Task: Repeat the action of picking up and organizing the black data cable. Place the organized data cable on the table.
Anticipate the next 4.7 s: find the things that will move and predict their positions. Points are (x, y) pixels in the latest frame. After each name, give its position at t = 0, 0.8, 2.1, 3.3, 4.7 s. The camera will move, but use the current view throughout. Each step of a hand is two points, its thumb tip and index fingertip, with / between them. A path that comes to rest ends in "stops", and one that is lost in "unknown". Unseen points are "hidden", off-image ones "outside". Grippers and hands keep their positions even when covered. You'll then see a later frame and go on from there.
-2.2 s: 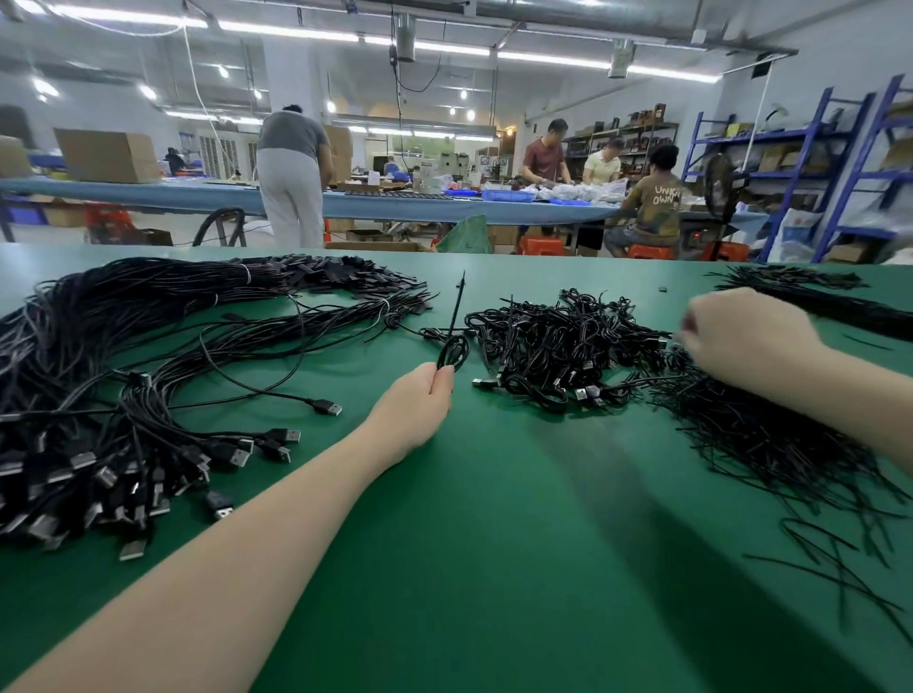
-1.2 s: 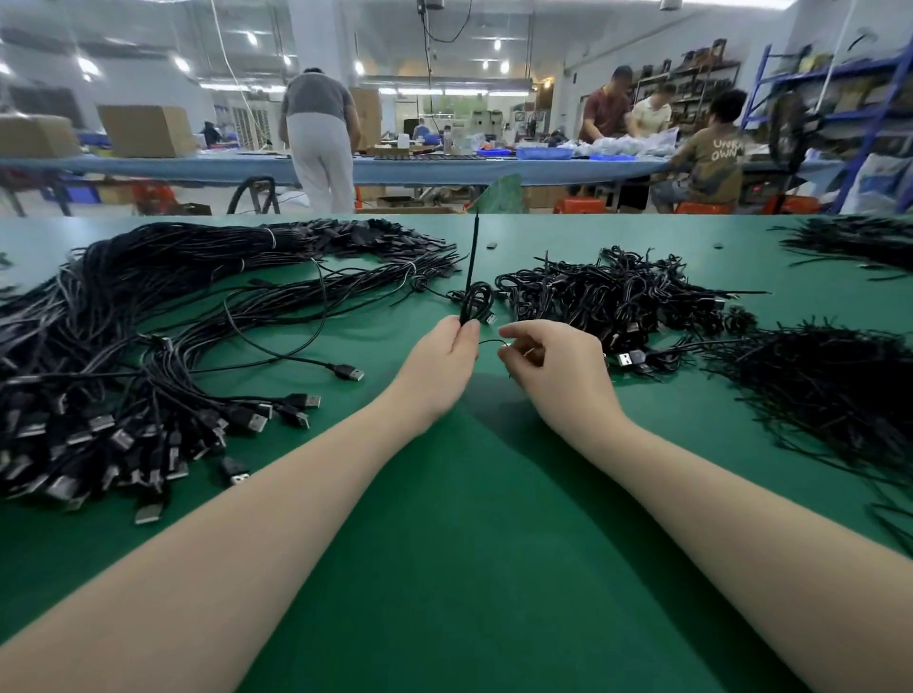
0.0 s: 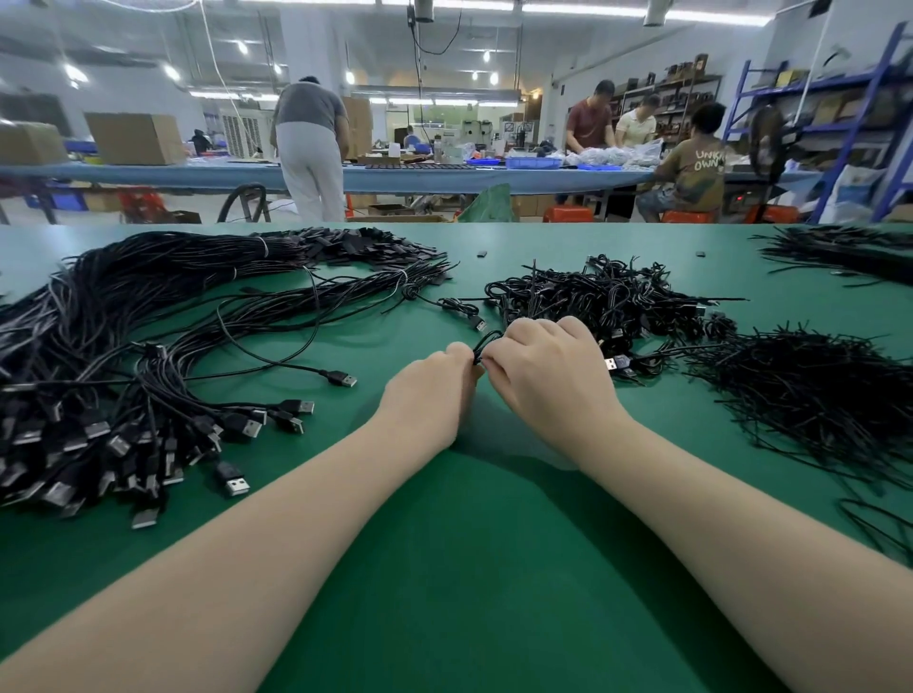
black USB cable: (481, 350) (528, 324) (481, 323) (484, 317) (506, 350)
black twist tie: (479, 363) (528, 342) (493, 343) (496, 340) (509, 335)
left hand: (475, 358)/(456, 369) (520, 338)/(509, 355) (485, 328)/(490, 339) (487, 327)/(494, 339) (486, 360)/(518, 319)
right hand: (505, 370)/(506, 378) (528, 340)/(519, 346) (490, 345)/(492, 348) (497, 340)/(499, 343) (528, 335)/(528, 340)

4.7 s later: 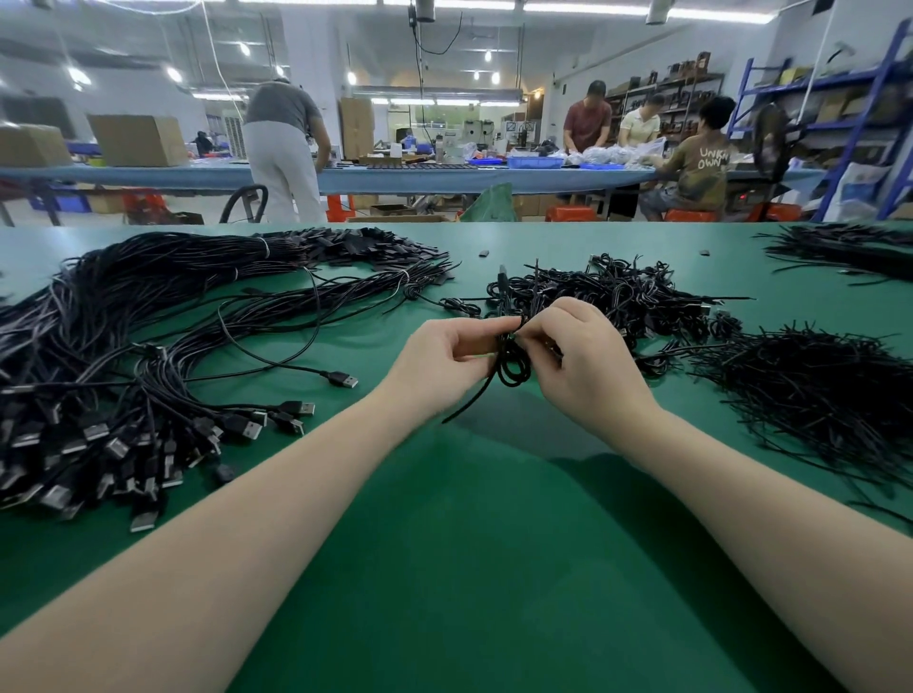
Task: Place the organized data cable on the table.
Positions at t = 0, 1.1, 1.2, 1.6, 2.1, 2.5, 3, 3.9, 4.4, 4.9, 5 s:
black USB cable: (509, 350) (506, 338) (504, 323) (494, 349) (513, 324) (474, 354) hidden hidden hidden hidden hidden
black twist tie: (512, 336) (509, 326) (516, 326) (501, 331) (517, 331) (491, 345) hidden hidden hidden hidden hidden
black USB cable: (247, 351) (247, 351) (247, 351) (247, 351) (247, 351) (247, 351) (247, 351) (367, 356) (445, 359) (468, 410) (474, 405)
left hand: (489, 361)/(521, 319) (498, 352)/(513, 313) (503, 338)/(506, 321) (495, 322)/(498, 314) (505, 328)/(500, 328) (496, 333)/(489, 369) (473, 351)/(470, 370) unknown
right hand: (531, 335)/(531, 340) (530, 325)/(525, 324) (528, 330)/(522, 326) (525, 325)/(520, 330) (527, 327)/(531, 332) (521, 322)/(514, 338) (611, 237)/(610, 185) (439, 385)/(431, 387) (462, 314)/(443, 321) (454, 315)/(439, 347) (458, 311)/(437, 342)

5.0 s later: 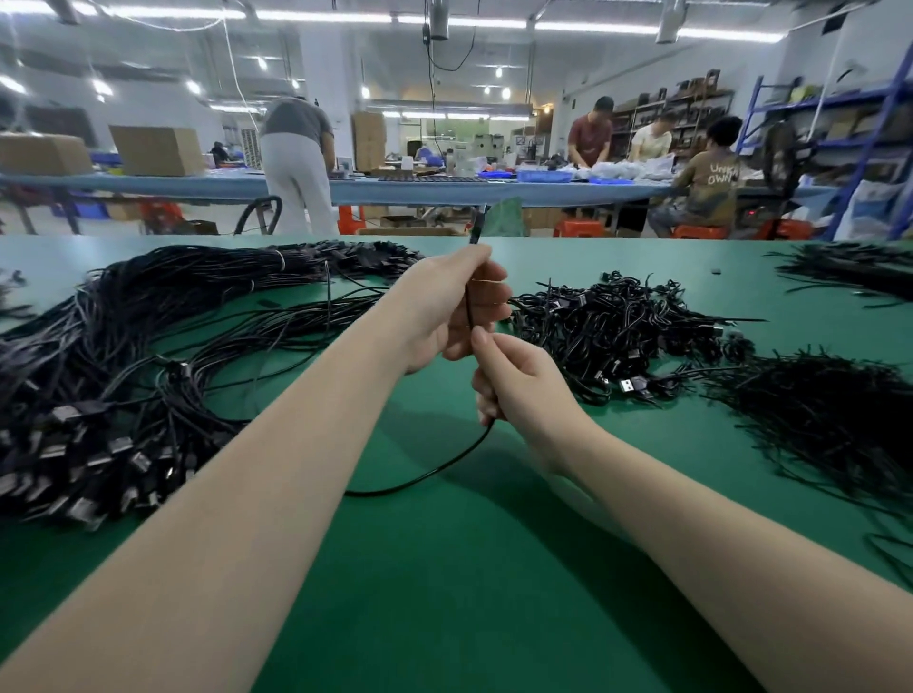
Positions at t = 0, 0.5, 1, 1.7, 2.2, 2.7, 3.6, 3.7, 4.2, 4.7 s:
black USB cable: (488, 426) (511, 418) (517, 405) (496, 299) (451, 264) (463, 278) (454, 266) (457, 281) (487, 366) (494, 367)
left hand: (487, 249)/(498, 277) (466, 244)/(506, 254) (444, 236)/(499, 234) (494, 280)/(506, 359) (391, 118)/(468, 122) (478, 228)/(515, 271) (450, 201)/(488, 214) (454, 214)/(471, 226) (499, 313)/(518, 342) (493, 317)/(516, 336)
right hand: (474, 333)/(453, 363) (475, 314)/(483, 353) (485, 299)/(489, 331) (494, 276)/(504, 317) (466, 307)/(450, 350) (512, 237)/(510, 284) (470, 322)/(460, 360) (484, 331)/(465, 357) (502, 352)/(493, 371) (499, 346)/(487, 378)

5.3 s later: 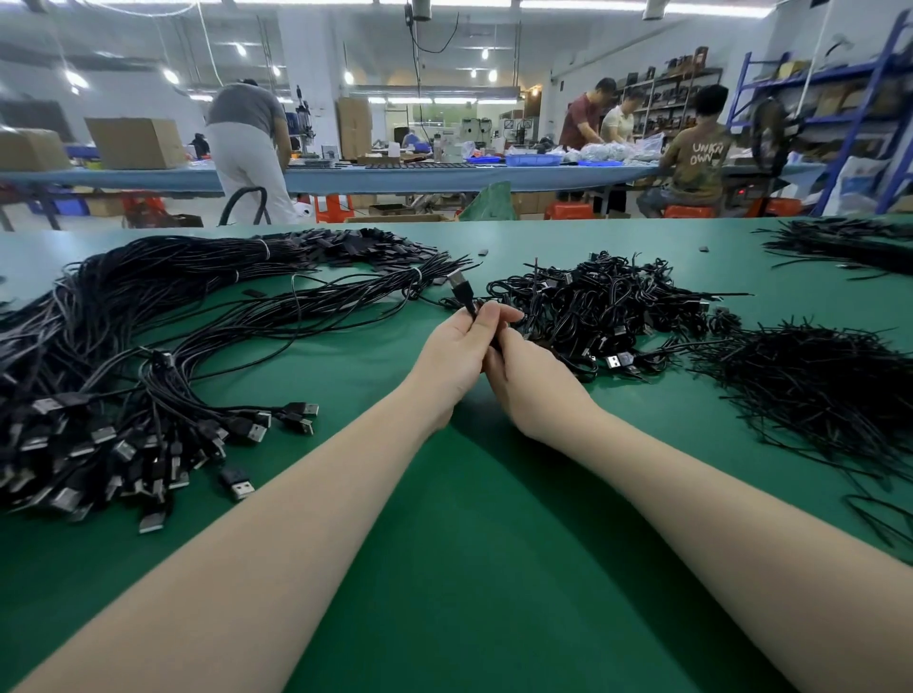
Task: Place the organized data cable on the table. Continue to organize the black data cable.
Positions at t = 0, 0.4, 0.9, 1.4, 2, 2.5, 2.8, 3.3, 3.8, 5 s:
black USB cable: (485, 326) (496, 320) (501, 342) (534, 351) (477, 327) (480, 324) (485, 329) (482, 318) (480, 320) (527, 367)
black twist tie: hidden hidden hidden hidden hidden hidden hidden hidden (726, 296) (511, 346)
left hand: (493, 302)/(520, 319) (484, 302)/(471, 335) (470, 342)/(495, 325) (502, 376)/(493, 376) (461, 338)/(451, 356) (464, 340)/(461, 358) (468, 345)/(461, 362) (463, 336)/(452, 357) (466, 337)/(456, 357) (512, 363)/(501, 346)
right hand: (481, 340)/(489, 350) (503, 335)/(511, 357) (506, 354)/(508, 371) (559, 349)/(565, 357) (742, 362)/(721, 353) (743, 419)/(777, 396) unknown

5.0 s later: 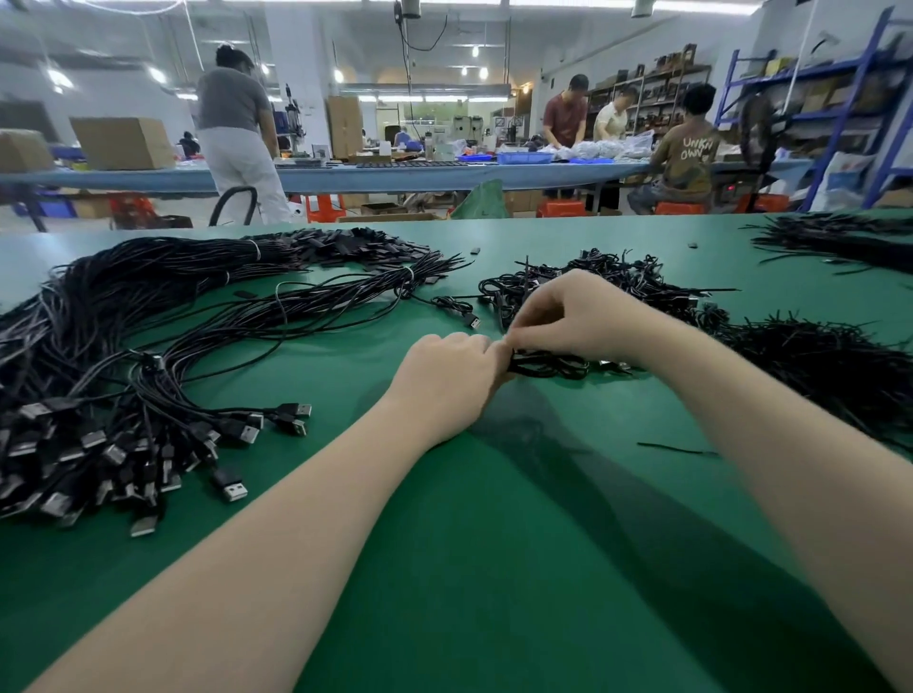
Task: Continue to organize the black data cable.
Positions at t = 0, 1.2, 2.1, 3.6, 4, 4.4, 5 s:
black USB cable: (521, 363) (482, 329) (494, 327) (477, 356) (479, 357) (490, 346) (490, 349)
black twist tie: (505, 343) (485, 337) (493, 321) (483, 333) (489, 337) (490, 336) (500, 327)
left hand: (506, 360)/(495, 343) (474, 314)/(485, 329) (479, 304)/(512, 328) (486, 313)/(492, 358) (485, 317)/(486, 359) (472, 307)/(492, 355) (474, 313)/(509, 320)
right hand: (502, 338)/(509, 342) (484, 333)/(488, 342) (510, 330)/(512, 340) (497, 330)/(495, 334) (496, 340)/(490, 334) (508, 336)/(499, 334) (515, 330)/(511, 331)

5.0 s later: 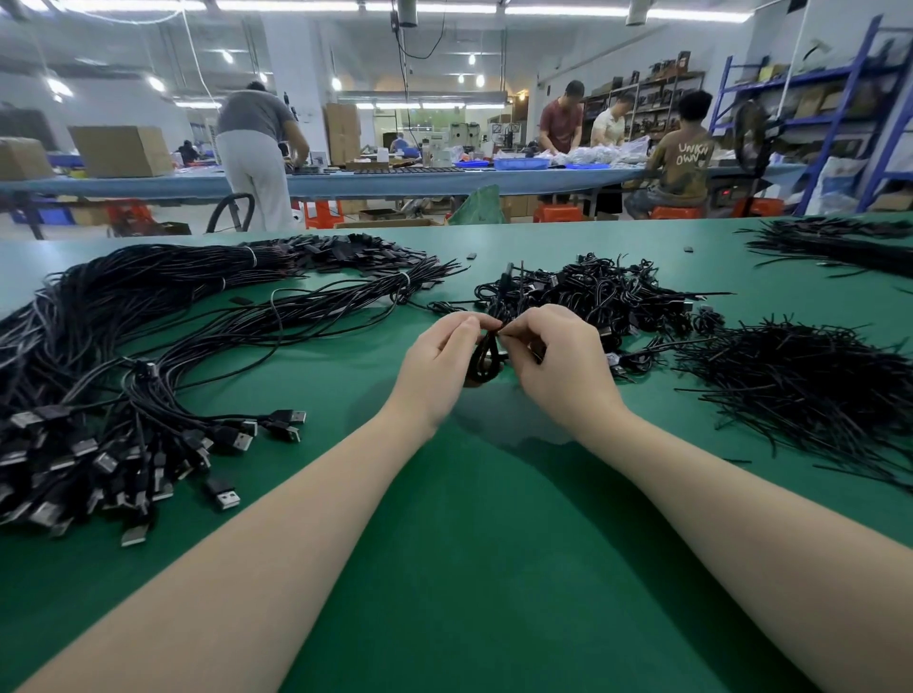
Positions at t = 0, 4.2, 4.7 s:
black USB cable: hidden (372, 192) (481, 332)
left hand: (469, 319)/(503, 326) (333, 164)/(341, 174) (462, 347)/(477, 351)
right hand: (510, 336)/(506, 337) (465, 329)/(482, 270) (485, 347)/(469, 318)

